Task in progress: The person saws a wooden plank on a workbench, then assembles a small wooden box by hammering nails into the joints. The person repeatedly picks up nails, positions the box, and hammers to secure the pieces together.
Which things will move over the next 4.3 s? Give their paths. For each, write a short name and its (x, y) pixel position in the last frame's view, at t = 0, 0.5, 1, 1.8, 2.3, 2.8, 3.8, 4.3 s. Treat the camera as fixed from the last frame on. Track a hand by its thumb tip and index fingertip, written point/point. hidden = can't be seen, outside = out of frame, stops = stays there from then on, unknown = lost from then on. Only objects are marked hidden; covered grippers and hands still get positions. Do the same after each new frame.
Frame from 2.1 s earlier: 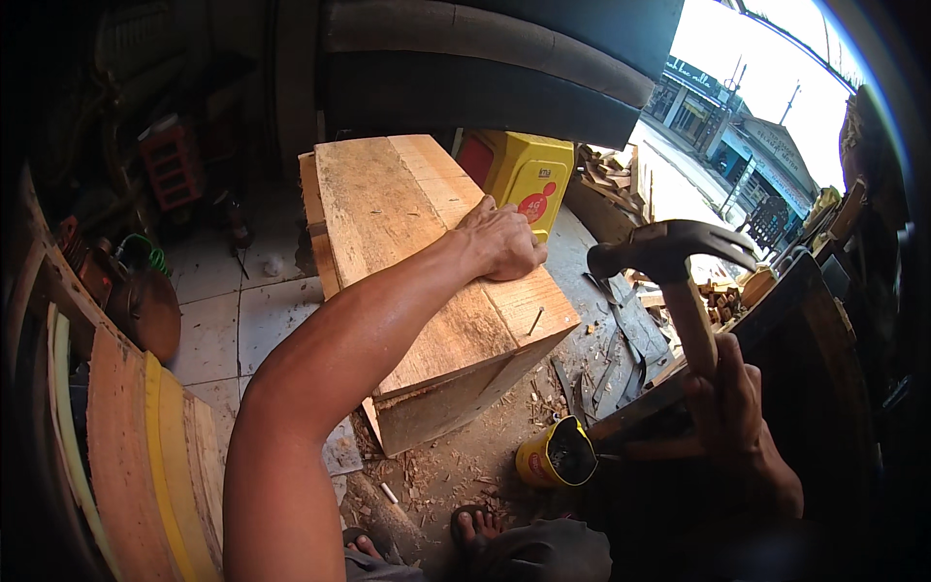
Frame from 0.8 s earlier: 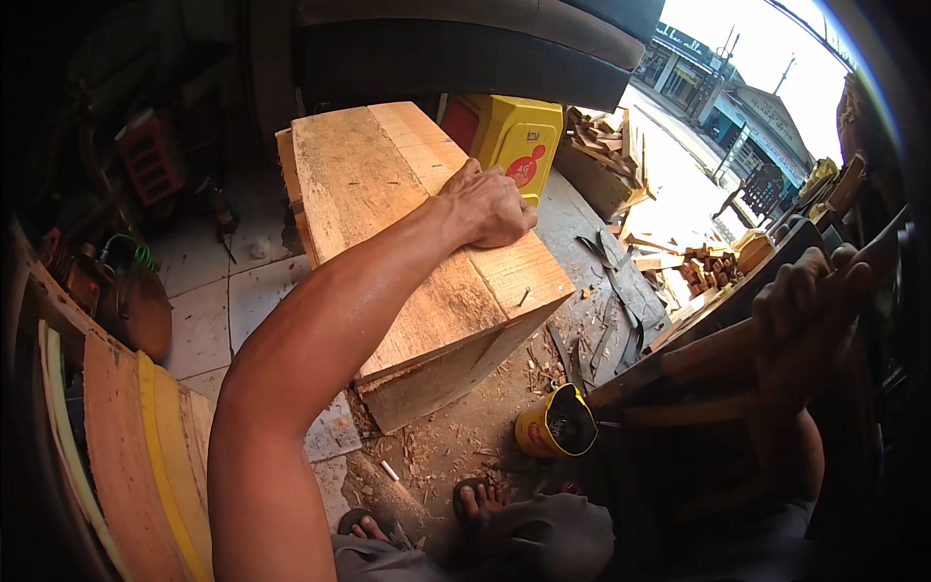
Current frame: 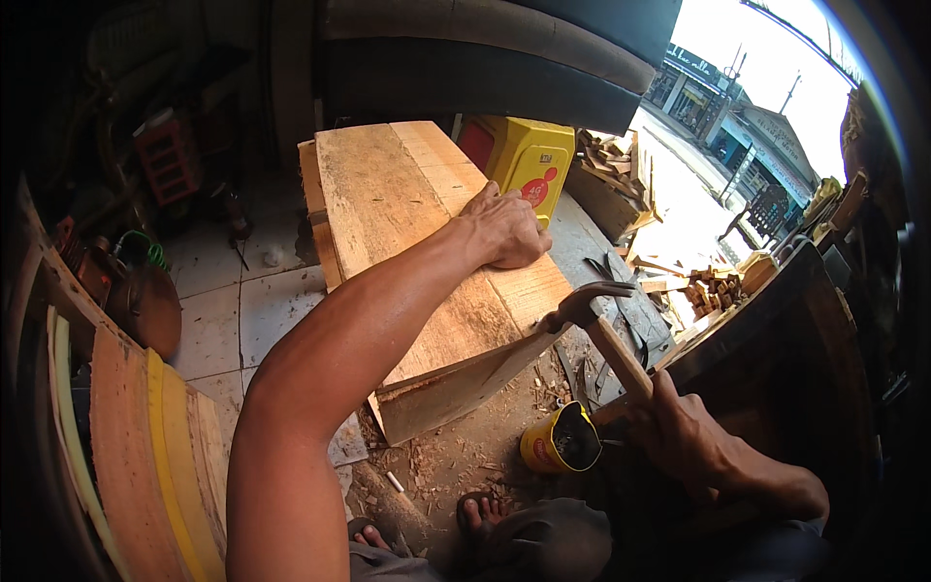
claw hammer with wooden handle: (608, 343) (748, 208) (596, 351) (511, 434) (520, 460) (520, 460) (526, 425) (641, 288)
steel nail: hidden hidden hidden hidden hidden (540, 442) (491, 305) (489, 308)
left hand: (541, 227)/(517, 239) (502, 231)/(480, 243) (518, 234)/(494, 245) (493, 348)/(537, 288) (490, 335)/(527, 284) (524, 457)/(524, 430) (488, 320)/(479, 314) (488, 323)/(484, 316)
right hand: (666, 382)/(681, 370) (686, 333)/(701, 328) (607, 408)/(631, 397) (505, 455)/(504, 450) (531, 418)/(531, 425) (549, 443)/(538, 450) (544, 479)/(546, 462) (647, 387)/(651, 324)

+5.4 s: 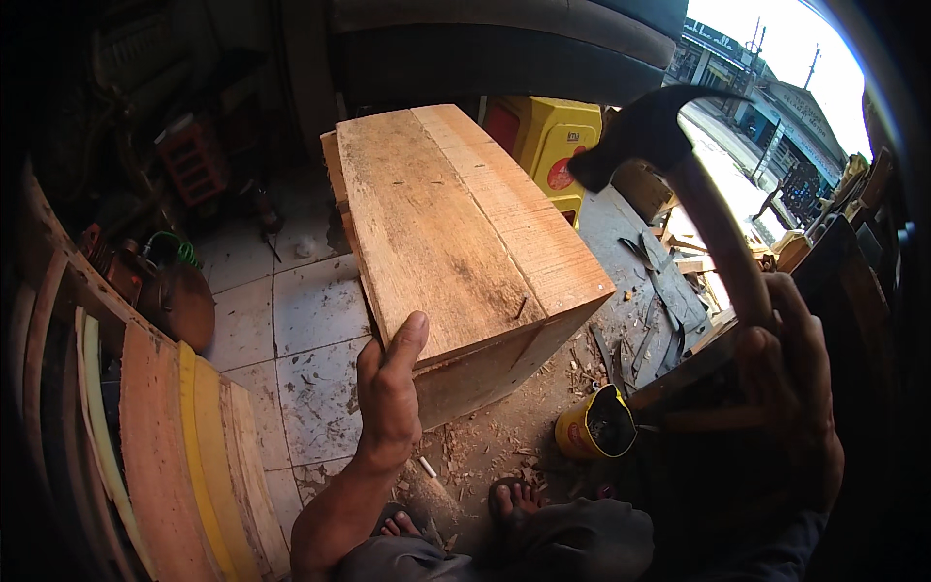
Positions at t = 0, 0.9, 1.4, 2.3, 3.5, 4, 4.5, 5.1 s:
claw hammer with wooden handle: (710, 215) (835, 232) (693, 296) (630, 409) (520, 460) (546, 471) (546, 471) (522, 470)
steel nail: hidden hidden hidden hidden hidden hidden (607, 435) (478, 392)
left hand: (425, 317)/(436, 309) (447, 317)/(456, 309) (454, 321)/(464, 310) (427, 345)/(392, 292) (354, 337)/(390, 313) (358, 340)/(389, 301) (570, 473)/(568, 441) (494, 407)/(482, 391)
right hand: (760, 347)/(756, 313) (765, 378)/(767, 335) (735, 389)/(747, 348) (629, 463)/(643, 448) (521, 493)/(523, 478) (611, 414)/(612, 418) (605, 438)/(605, 437) (528, 469)/(532, 451)

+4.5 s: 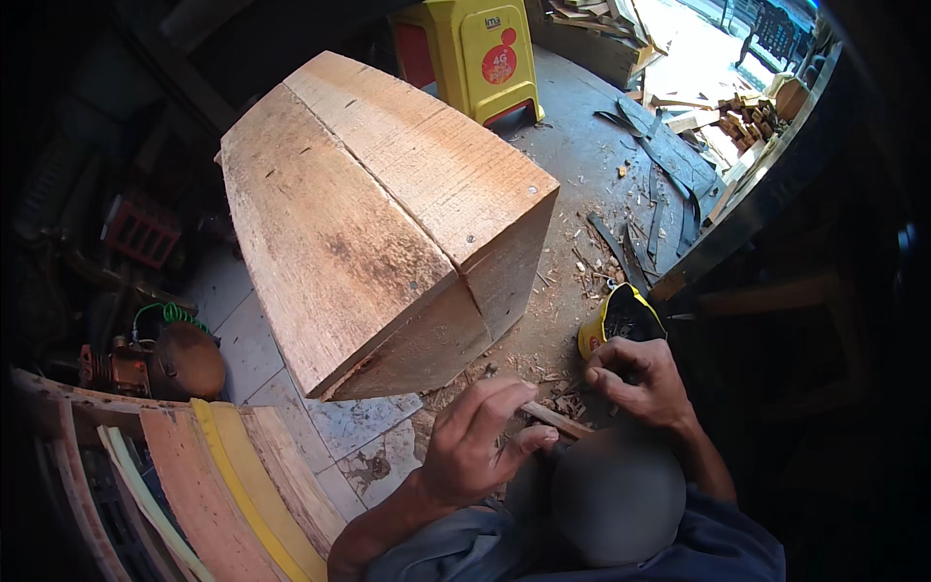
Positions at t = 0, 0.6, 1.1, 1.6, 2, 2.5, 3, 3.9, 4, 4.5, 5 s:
claw hammer with wooden handle: (550, 418) (529, 409) (552, 368) (520, 175) (441, 266) hidden (513, 269) (507, 317) outside (519, 342) hidden
steel nail: (594, 370) (357, 412) (338, 290) (334, 304) (344, 311) (350, 342) stops
left hand: (550, 437)/(535, 402) (394, 418)/(378, 398) (362, 298)/(353, 290) (365, 312)/(353, 299) (377, 309)/(360, 294) (271, 360)/(343, 334) (283, 344)/(342, 323) (280, 347)/(345, 324) (273, 350)/(334, 323) (291, 339)/(354, 312) (285, 345)/(339, 309)
right hand: (596, 369)/(596, 365) (532, 409)/(532, 385) (596, 420)/(592, 388) (618, 375)/(576, 169) (600, 349)/(511, 232) (675, 350)/(655, 90) (654, 367)/(624, 236) (625, 378)/(618, 251) (696, 329)/(658, 183) (625, 408)/(650, 342) (667, 316)/(685, 252)

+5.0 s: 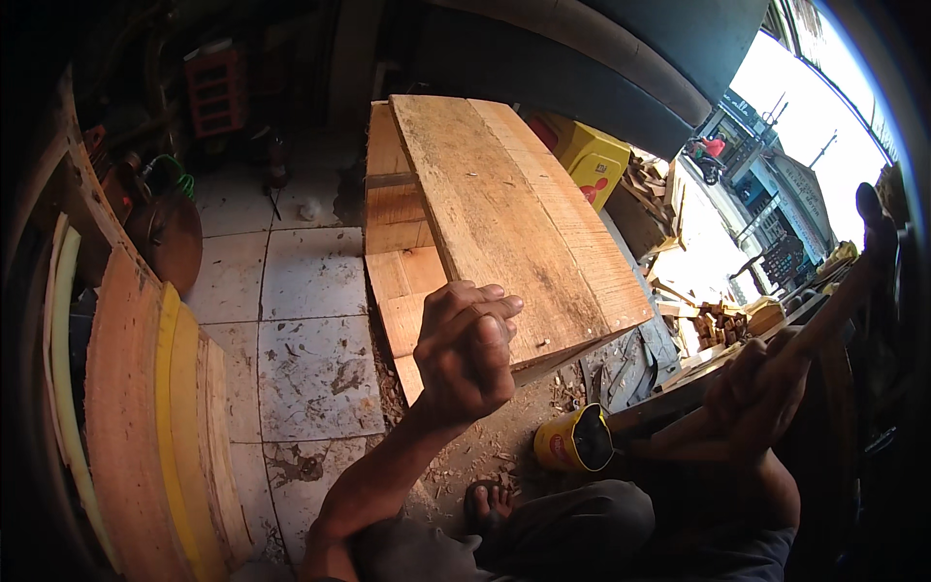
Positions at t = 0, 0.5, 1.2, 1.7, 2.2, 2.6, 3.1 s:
claw hammer with wooden handle: (829, 317) (700, 313) (526, 477) (538, 483) stops
steel nail: hidden hidden hidden hidden hidden (602, 410) (558, 437)
left hand: (486, 318)/(514, 318) (486, 322)/(506, 333) (493, 399)/(469, 313) (471, 360)/(462, 309) (487, 366)/(464, 318) (561, 466)/(554, 425) (564, 446)/(561, 429)
right hand: (722, 377)/(720, 364) (680, 398)/(701, 373) (530, 494)/(535, 493) (578, 437)/(579, 439) (583, 432)/(587, 435) (624, 401)/(610, 415) (553, 436)/(535, 447)

